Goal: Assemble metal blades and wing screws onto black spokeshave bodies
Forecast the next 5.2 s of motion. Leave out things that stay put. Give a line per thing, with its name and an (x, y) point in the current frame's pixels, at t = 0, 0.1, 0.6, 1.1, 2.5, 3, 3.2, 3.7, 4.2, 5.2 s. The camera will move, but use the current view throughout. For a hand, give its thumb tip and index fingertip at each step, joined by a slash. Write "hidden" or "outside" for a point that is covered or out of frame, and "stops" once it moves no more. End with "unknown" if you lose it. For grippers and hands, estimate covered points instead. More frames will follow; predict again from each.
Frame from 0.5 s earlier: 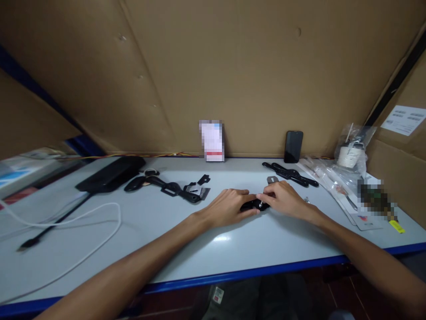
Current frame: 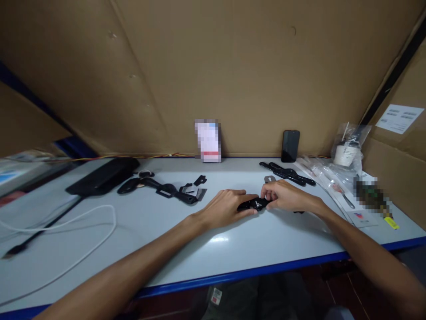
right hand: (266, 207)/(262, 201) (267, 205)/(264, 203) (262, 202)/(254, 208) (263, 202)/(255, 207) (260, 204)/(255, 207) (258, 204)/(253, 200) (257, 205)/(251, 201) (257, 204)/(261, 208) (253, 200)/(262, 211) (260, 205)/(259, 201)

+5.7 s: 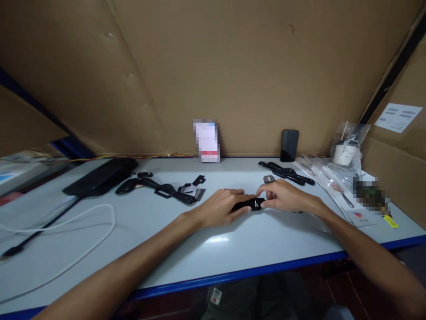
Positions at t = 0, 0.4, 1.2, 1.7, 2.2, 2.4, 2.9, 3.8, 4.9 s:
right hand: (261, 205)/(256, 201) (251, 202)/(260, 210) (255, 206)/(255, 203) (250, 205)/(265, 205) (259, 210)/(254, 205) (254, 209)/(259, 205) (263, 210)/(264, 201) (262, 213)/(266, 203) (268, 175)/(271, 178)

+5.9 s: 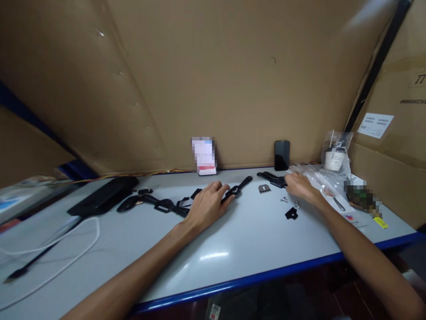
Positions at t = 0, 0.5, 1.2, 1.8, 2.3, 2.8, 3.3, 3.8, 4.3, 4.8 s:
black spokeshave body: (234, 191) (237, 189) (245, 182) stops
black spokeshave body: (278, 181) (267, 193) (248, 215) (249, 216) (248, 216) (249, 215) (251, 217) stops
flat metal blade: (264, 188) (264, 188) (264, 188) (269, 192) (275, 187) (258, 194) (256, 200) (253, 203) (256, 200) (253, 204)
silver wing screw: (235, 190) (239, 188) (246, 181) stops
left hand: (232, 195)/(229, 191) (228, 204)/(237, 197) (245, 214)/(250, 208) (246, 207)/(251, 198) (239, 200)/(242, 193) (241, 219)/(245, 209) (241, 220)/(249, 211) (244, 221)/(249, 212) (244, 220)/(250, 211) (245, 218)/(245, 213)

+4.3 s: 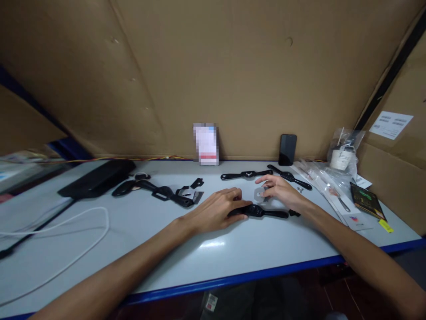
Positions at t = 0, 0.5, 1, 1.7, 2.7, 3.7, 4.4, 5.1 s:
flat metal blade: (260, 195) (256, 199) (253, 202) (253, 208) (255, 207) (254, 207) hidden hidden
black cap plate: (294, 213) (294, 213) (294, 213) (294, 213) (294, 213) (271, 188) (253, 206) (255, 208)
right hand: (260, 197)/(255, 185) (257, 201)/(259, 194) (255, 204)/(256, 200) (255, 206)/(255, 204) (302, 202)/(299, 197) (270, 190)/(274, 185) (253, 205)/(254, 203) (260, 203)/(260, 196)

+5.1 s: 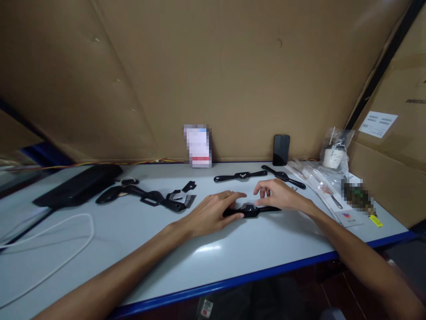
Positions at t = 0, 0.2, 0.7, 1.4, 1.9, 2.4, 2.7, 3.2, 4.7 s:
left hand: (241, 213)/(246, 198) (242, 215)/(247, 200) (240, 216)/(246, 203) (234, 211)/(246, 204) (233, 212)/(245, 203) (231, 211)/(245, 202) (238, 214)/(248, 200) (240, 216)/(248, 205) (234, 213)/(240, 210)
right hand: (254, 204)/(254, 197) (253, 218)/(250, 205) (254, 217)/(250, 204) (264, 212)/(254, 210) (288, 177)/(283, 179) (284, 198)/(281, 197) (282, 191)/(278, 194) (284, 190)/(279, 192) (252, 204)/(243, 208)

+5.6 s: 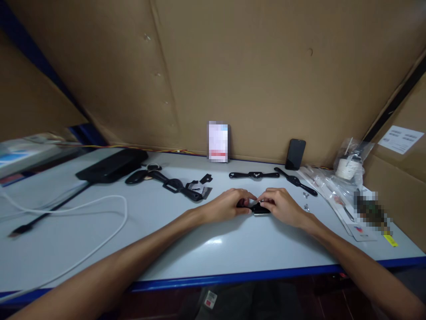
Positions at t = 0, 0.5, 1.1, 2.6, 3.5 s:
right hand: (262, 204)/(253, 205) (260, 201)/(255, 203) (259, 199)/(261, 201) (263, 197)/(257, 195) (265, 197)/(264, 203)

